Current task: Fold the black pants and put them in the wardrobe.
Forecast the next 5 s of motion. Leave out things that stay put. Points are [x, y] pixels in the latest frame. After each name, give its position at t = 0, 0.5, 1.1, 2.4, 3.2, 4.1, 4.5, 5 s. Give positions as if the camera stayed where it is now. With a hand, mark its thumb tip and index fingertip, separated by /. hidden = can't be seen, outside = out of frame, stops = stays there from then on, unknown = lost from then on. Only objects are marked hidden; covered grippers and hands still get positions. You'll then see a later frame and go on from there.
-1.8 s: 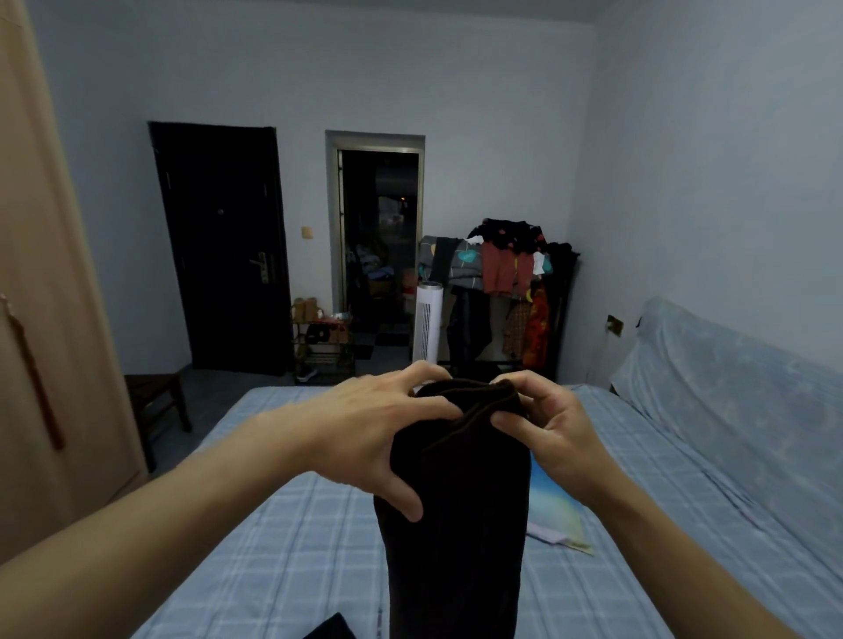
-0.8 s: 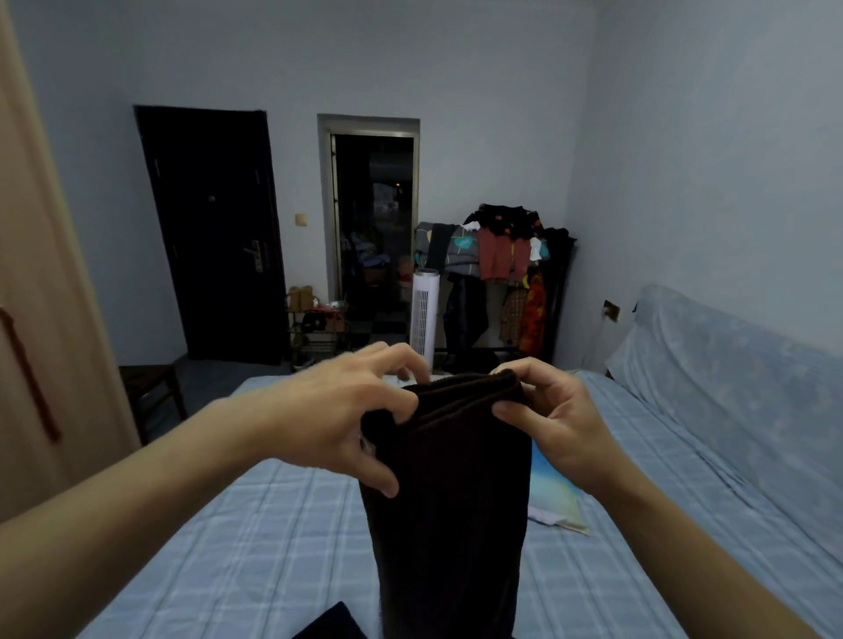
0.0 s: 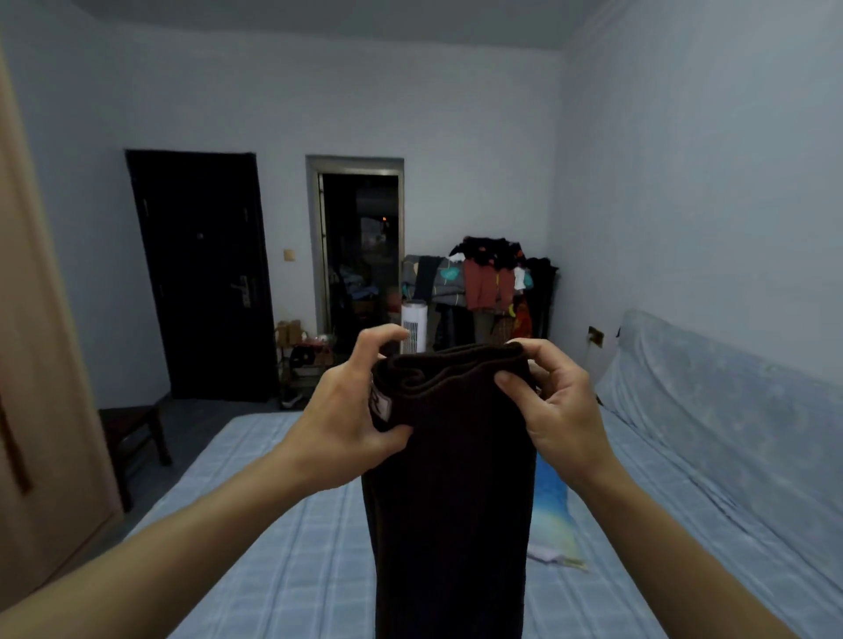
black pants: [450, 498] [433, 377] [438, 109] [516, 26] [433, 328] [418, 491] [419, 540] [417, 612]
left hand: [416, 425]/[413, 337] [403, 266]/[394, 212] outside outside [411, 253]/[410, 232] [394, 450]/[404, 439] [394, 515]/[404, 510] outside
right hand: [499, 373]/[495, 355] [494, 256]/[499, 226] outside outside [467, 245]/[466, 236] [447, 450]/[442, 442] [452, 535]/[438, 510] outside

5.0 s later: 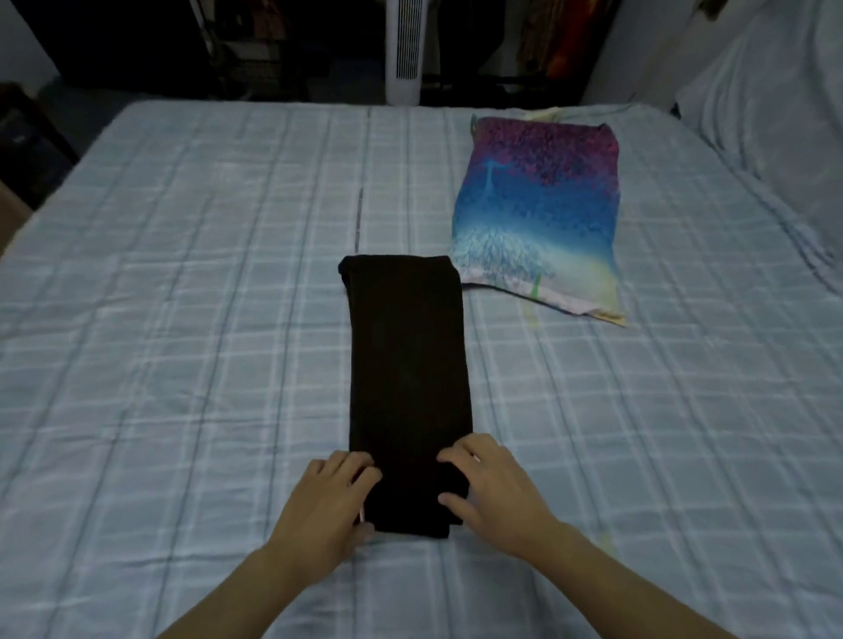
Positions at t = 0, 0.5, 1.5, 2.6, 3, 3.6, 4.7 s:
black pants: [408, 393] [403, 394] [405, 397] [405, 383] [405, 341] [406, 343] [440, 577]
left hand: [366, 546]/[378, 489] [406, 427]/[398, 366] [380, 399]/[380, 348] [383, 387]/[385, 339] [377, 284]/[375, 250] [377, 293]/[379, 276] [373, 580]/[393, 485]
right hand: [439, 496]/[437, 456] [401, 402]/[402, 364] [425, 390]/[420, 349] [420, 369]/[418, 339] [412, 291]/[410, 255] [412, 296]/[413, 277] [475, 548]/[474, 490]

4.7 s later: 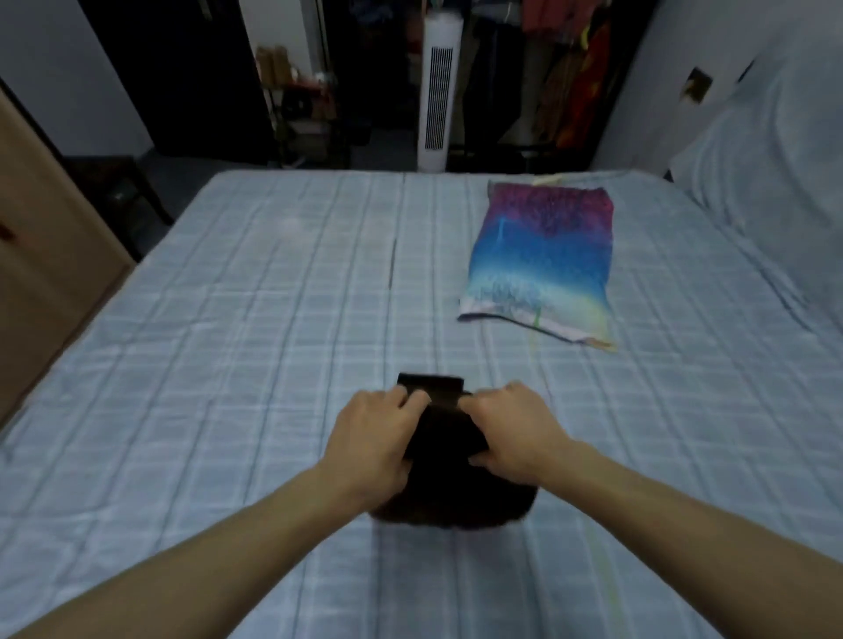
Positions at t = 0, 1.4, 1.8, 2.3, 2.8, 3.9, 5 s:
left hand: [405, 465]/[419, 411] [444, 429]/[427, 404] [443, 451]/[434, 424] [439, 452]/[432, 426] [414, 481]/[408, 445] [436, 438]/[435, 401] [447, 449]/[442, 413]
right hand: [468, 455]/[468, 420] [448, 449]/[452, 415] [443, 445]/[447, 417] [443, 447]/[445, 422] [469, 490]/[471, 455] [456, 523]/[467, 470] [460, 449]/[477, 392]

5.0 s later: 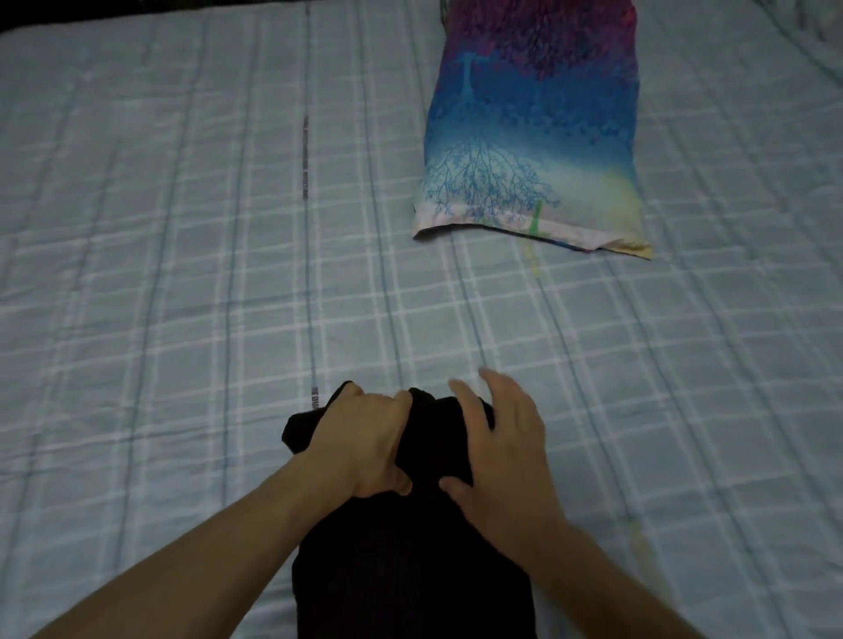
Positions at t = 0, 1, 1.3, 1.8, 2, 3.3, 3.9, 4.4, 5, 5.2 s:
black pants: [415, 527] outside outside [374, 589] [369, 586] [354, 571] hidden hidden hidden hidden
left hand: [413, 483]/[399, 419] outside/[328, 585] outside/[318, 580] [334, 565]/[338, 495] [335, 595]/[342, 559] outside/[298, 633] unknown
right hand: [434, 484]/[452, 384] outside/[379, 572] outside/[377, 565] [422, 537]/[402, 440] outside/[392, 602] outside/[379, 632] unknown

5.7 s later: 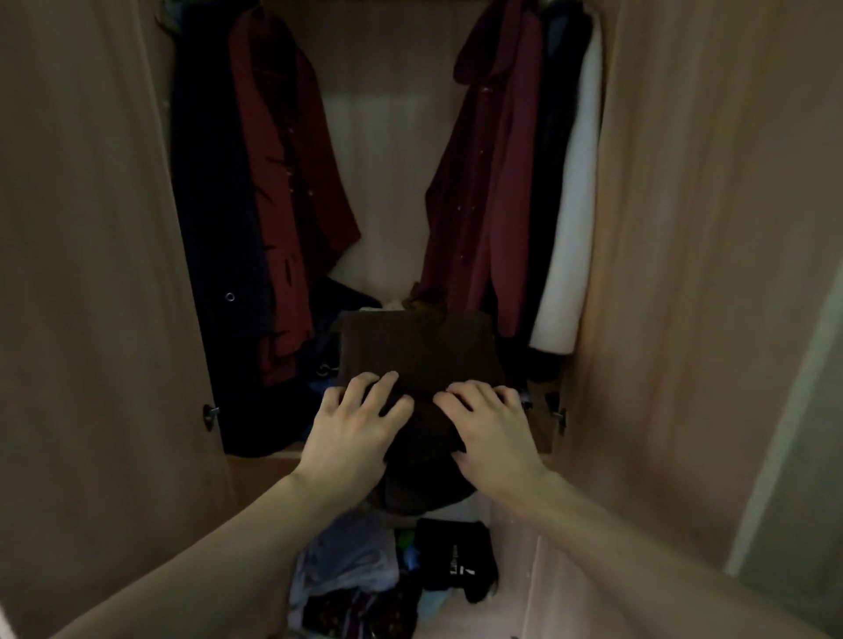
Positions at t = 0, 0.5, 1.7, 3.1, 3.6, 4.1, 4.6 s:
black pants: [421, 402] [413, 310] [404, 409] [409, 392] [396, 368] stops
left hand: [364, 471]/[392, 415] [363, 330]/[380, 293] [402, 377]/[394, 348] [394, 381]/[390, 351] [421, 476]/[413, 436] [505, 438]/[493, 390] [572, 417]/[554, 372]
right hand: [459, 465]/[438, 405] [422, 316]/[409, 283] [398, 377]/[403, 351] [418, 396]/[418, 364] [450, 464]/[454, 421] [529, 418]/[541, 368] [684, 388]/[701, 353]

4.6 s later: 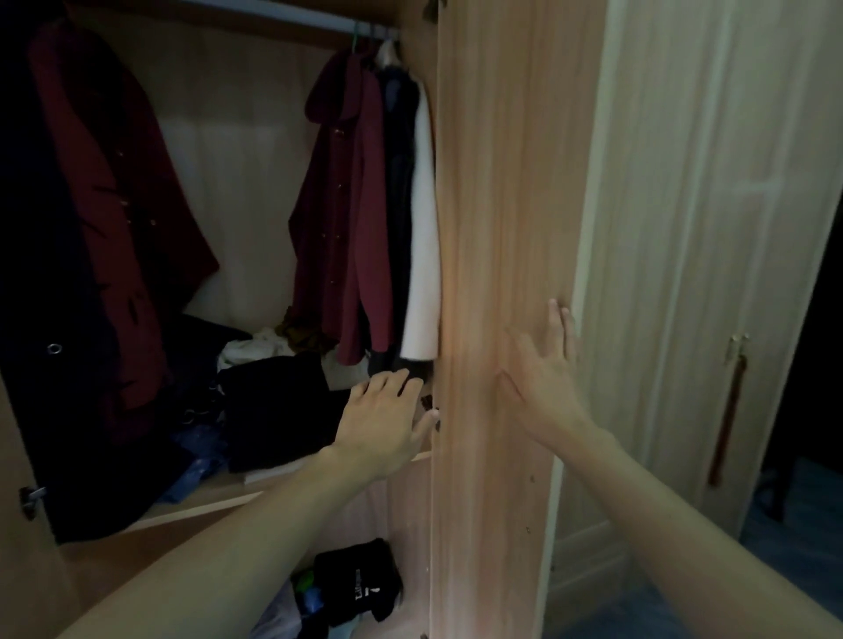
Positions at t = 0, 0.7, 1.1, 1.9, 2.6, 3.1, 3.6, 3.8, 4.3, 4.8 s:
light wood wardrobe door: [511, 316] [506, 314] [467, 308] [417, 332] [381, 320] [365, 303] [363, 307] [358, 302] [357, 301] [345, 304]
left hand: [434, 408]/[418, 375] [410, 427]/[399, 392] [401, 407]/[396, 373] [376, 464]/[377, 407] [299, 439]/[299, 387] [261, 417]/[269, 368] [252, 398]/[264, 359] [251, 391]/[261, 357] [256, 395]/[256, 362] [184, 412]/[180, 372]
right hand: [506, 371]/[513, 344] [504, 382]/[512, 355] [450, 384]/[450, 324] [390, 391]/[397, 317] [317, 397]/[316, 326] [280, 375]/[281, 312] [273, 364]/[280, 313] [273, 368]/[277, 311] [290, 364]/[282, 313] [207, 387]/[206, 351]

